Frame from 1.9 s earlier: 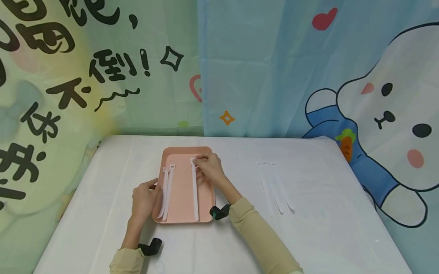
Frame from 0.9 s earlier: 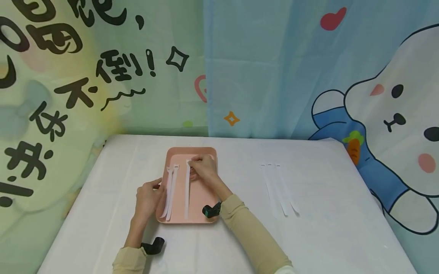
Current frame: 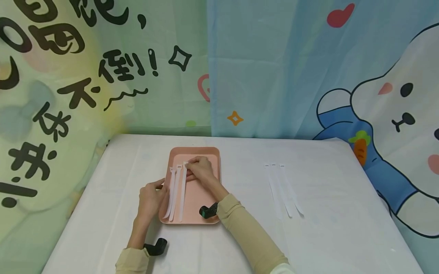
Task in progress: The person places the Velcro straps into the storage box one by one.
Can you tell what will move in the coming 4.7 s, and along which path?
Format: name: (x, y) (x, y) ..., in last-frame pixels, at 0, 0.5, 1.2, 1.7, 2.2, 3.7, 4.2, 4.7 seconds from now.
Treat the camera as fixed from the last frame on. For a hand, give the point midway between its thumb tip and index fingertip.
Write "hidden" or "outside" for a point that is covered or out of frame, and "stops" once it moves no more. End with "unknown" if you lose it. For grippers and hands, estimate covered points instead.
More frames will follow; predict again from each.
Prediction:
right hand: (196, 163) (196, 164) (199, 163) (207, 161) (219, 160) (262, 169) (276, 168) (291, 167)

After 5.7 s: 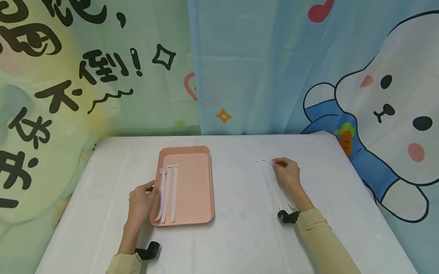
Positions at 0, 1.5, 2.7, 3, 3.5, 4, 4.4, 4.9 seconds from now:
white Velcro strap: (281, 186) (283, 184) (284, 184) (286, 182) (268, 181) (258, 181) (248, 182) (240, 182)
right hand: (281, 161) (285, 155) (284, 153) (283, 150) (275, 150) (267, 151) (259, 153) (250, 153)

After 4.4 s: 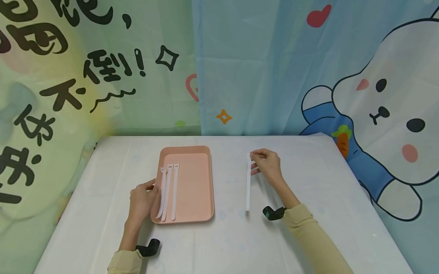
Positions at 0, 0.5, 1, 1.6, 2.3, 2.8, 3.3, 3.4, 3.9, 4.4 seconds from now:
white Velcro strap: (248, 181) (240, 181) (231, 181) (221, 181) (209, 182) (200, 185) (191, 188) (190, 189) (184, 190) (182, 192)
right hand: (259, 153) (250, 152) (241, 152) (231, 152) (218, 152) (210, 154) (202, 158) (201, 159) (195, 161) (193, 164)

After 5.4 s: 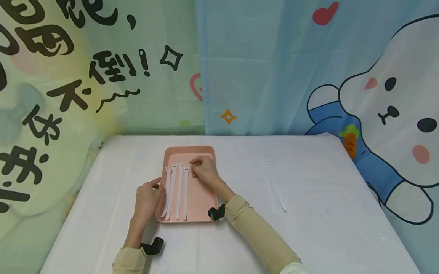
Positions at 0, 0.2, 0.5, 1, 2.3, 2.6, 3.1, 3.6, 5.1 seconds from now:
right hand: (201, 164) (201, 163) (203, 164) (211, 160) (243, 164) (251, 164) (263, 164) (272, 162) (270, 160)

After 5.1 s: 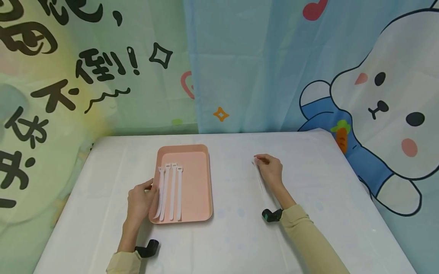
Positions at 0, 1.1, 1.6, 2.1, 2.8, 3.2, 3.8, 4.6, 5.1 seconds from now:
white Velcro strap: (263, 185) (257, 183) (255, 182) (244, 182) (229, 182) (218, 181) (202, 182) (189, 186) (188, 188)
right hand: (264, 157) (257, 155) (254, 154) (249, 152) (235, 150) (226, 149) (213, 150) (200, 156) (198, 158)

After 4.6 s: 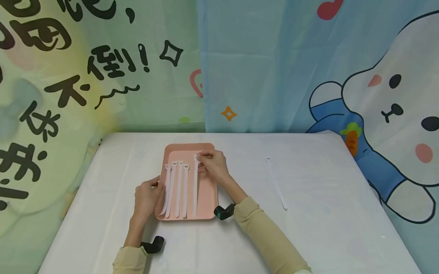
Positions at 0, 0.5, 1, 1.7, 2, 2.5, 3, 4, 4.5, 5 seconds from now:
right hand: (207, 155) (205, 157) (204, 161) (206, 162) (210, 162) (223, 158) (238, 161) (271, 159) (281, 156) (277, 157)

